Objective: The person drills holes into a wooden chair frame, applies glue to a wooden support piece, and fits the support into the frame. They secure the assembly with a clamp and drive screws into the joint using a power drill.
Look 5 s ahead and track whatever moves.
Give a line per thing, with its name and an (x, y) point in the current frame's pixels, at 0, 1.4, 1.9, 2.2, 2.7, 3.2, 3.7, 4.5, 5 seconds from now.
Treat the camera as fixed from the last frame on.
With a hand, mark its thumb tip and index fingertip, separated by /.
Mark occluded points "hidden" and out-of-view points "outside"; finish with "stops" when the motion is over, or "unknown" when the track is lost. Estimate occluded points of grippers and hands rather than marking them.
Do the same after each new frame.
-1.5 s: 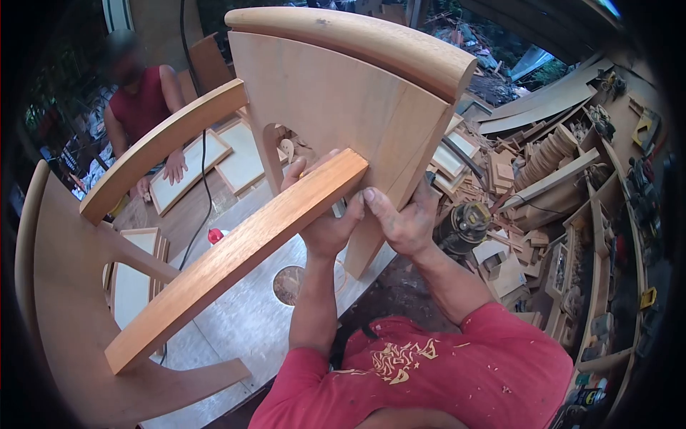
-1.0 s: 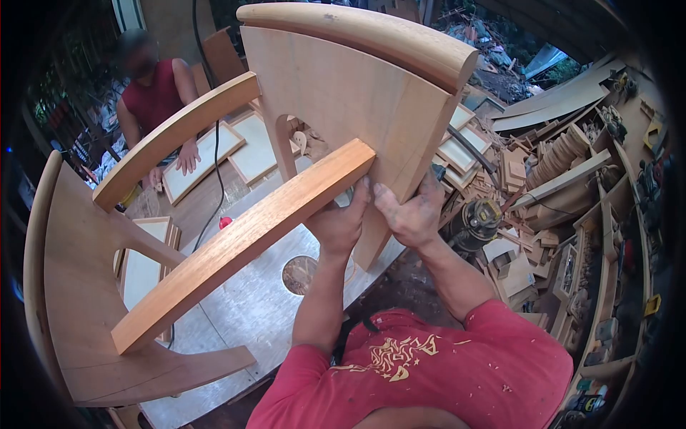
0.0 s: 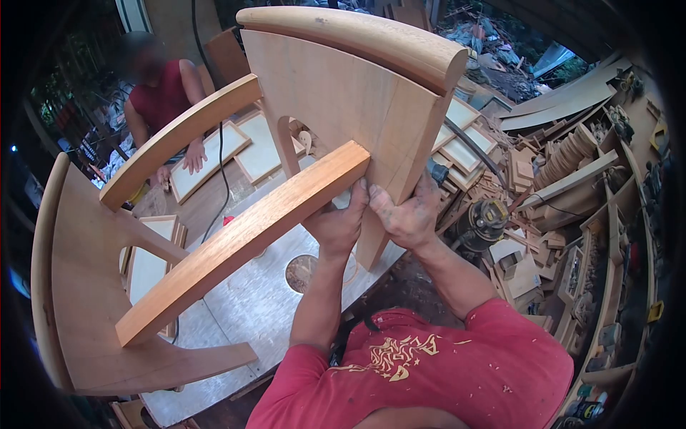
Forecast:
left hand: (361, 182)/(333, 163) (138, 364)/(104, 376) (134, 353)/(106, 367) (131, 352)/(106, 368) (131, 353)/(107, 368) (137, 355)/(108, 368) (145, 359)/(113, 367) (141, 355)/(115, 367) (136, 354)/(118, 363)
right hand: (375, 189)/(391, 152) (154, 350)/(141, 327) (140, 346)/(132, 331) (143, 347)/(134, 330) (141, 349)/(132, 329) (142, 349)/(133, 332) (149, 349)/(140, 331) stops

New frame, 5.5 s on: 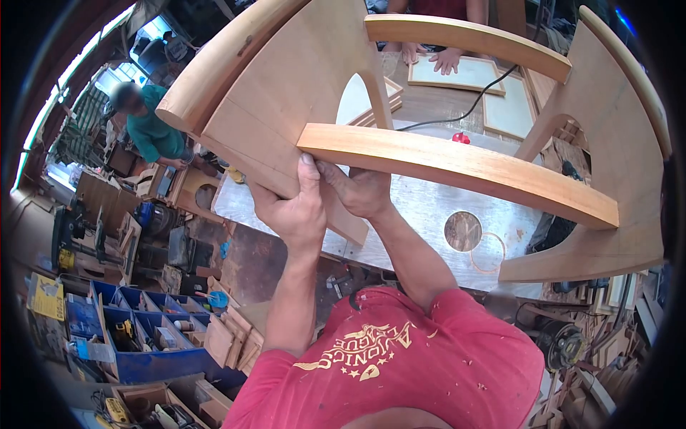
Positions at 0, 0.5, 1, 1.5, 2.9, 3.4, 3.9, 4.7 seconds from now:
left hand: (309, 156)/(274, 147) (313, 167)/(269, 151) (315, 168)/(266, 151) (314, 177)/(272, 156) (312, 279)/(296, 263) (383, 359)/(360, 351) (365, 377)/(363, 370) (299, 372)/(298, 370)
right hand: (318, 167)/(327, 140) (321, 165)/(326, 144) (322, 168)/(326, 144) (396, 240)/(410, 206) (630, 319)/(636, 309) (631, 299)/(636, 289) (583, 324)/(586, 314) (358, 340)/(357, 335)

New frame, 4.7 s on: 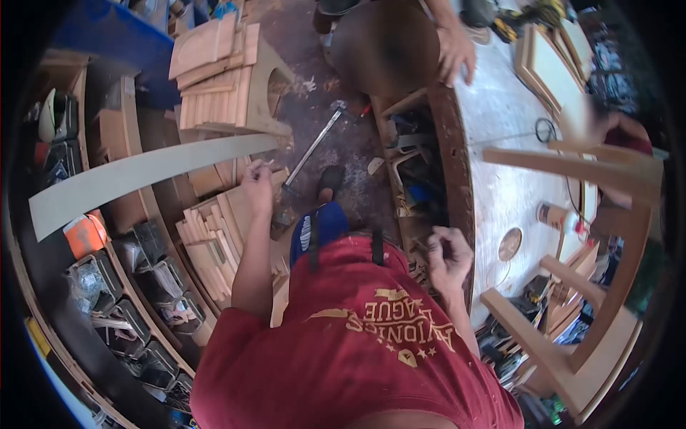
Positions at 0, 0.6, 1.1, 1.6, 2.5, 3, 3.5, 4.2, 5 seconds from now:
long metal bar clamp with red handle: (312, 149) (322, 133) (326, 140) (335, 188) (351, 316) (411, 401) (448, 364) (520, 304) (536, 299)
left hand: (267, 168)/(264, 163) (313, 155)/(307, 152) (318, 155)/(315, 151) (320, 205)/(317, 200) (326, 295)/(331, 291) (377, 332)/(401, 320) (481, 228)/(479, 191) (602, 111)/(588, 96) (622, 125)/(610, 102)
right hand: (435, 241)/(437, 234) (382, 213)/(387, 215) (388, 212)/(392, 213) (379, 226)/(381, 225) (399, 410)/(374, 391) outside outside (519, 400)/(525, 380) (530, 386)/(535, 377)

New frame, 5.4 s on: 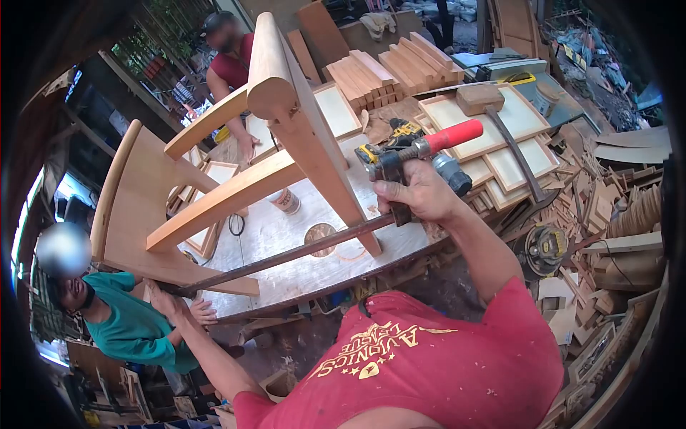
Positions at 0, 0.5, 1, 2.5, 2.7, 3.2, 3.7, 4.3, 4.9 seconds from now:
long metal bar clamp with red handle: (305, 250) (288, 249) (289, 250) (300, 245) (293, 246) (290, 245) (264, 253) (246, 262) (236, 269)
left hand: (146, 279)/(151, 268) (145, 280)/(149, 267) (161, 260)/(147, 271) stops
right hand: (375, 191)/(375, 188) (349, 189)/(343, 176) (350, 187)/(346, 157) (380, 172)/(371, 137) (428, 142)/(427, 106) (442, 129)/(441, 123) (429, 143)/(427, 130) (419, 144)/(405, 130) (419, 136)/(395, 125)

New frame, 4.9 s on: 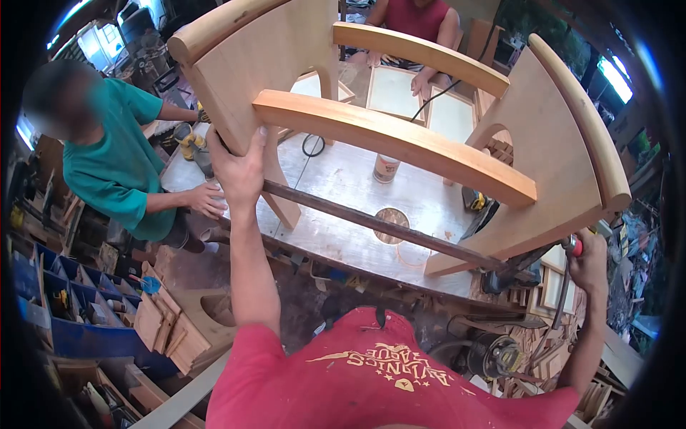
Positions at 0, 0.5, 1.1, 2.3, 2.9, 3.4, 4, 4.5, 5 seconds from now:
long metal bar clamp with red handle: (381, 225) (381, 224) (384, 226) (398, 231) (401, 233) (404, 232) (411, 236) stops
right hand: (573, 245)/(570, 226) (576, 242)/(575, 220) (577, 239)/(579, 224) (577, 238)/(581, 227) (576, 243)/(580, 235) (572, 250)/(577, 243) (574, 249)/(578, 245) stops

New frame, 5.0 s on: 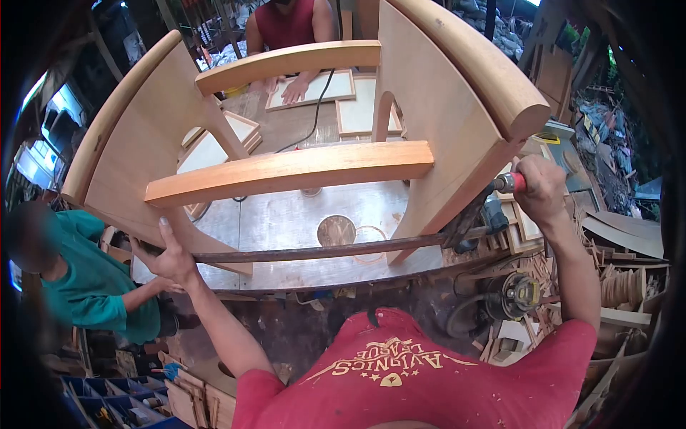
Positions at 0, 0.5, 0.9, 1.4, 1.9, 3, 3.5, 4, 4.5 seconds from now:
long metal bar clamp with red handle: (327, 251) (334, 251) (342, 251) (342, 249) stops
left hand: (161, 219)/(134, 230) (162, 218)/(132, 231) (161, 218)/(131, 231) (162, 222)/(132, 232) (163, 222)/(134, 232) (282, 296)/(260, 293) (380, 311)/(376, 306) (381, 323)/(379, 322) (443, 290)/(440, 281)
right hand: (513, 168)/(524, 173) (514, 171)/(523, 174) (519, 178)/(524, 177) (516, 176)/(526, 176) (517, 182)/(524, 178) (520, 265)/(527, 251) (476, 240)/(490, 223) (468, 221)/(475, 213) (472, 223)/(477, 217)

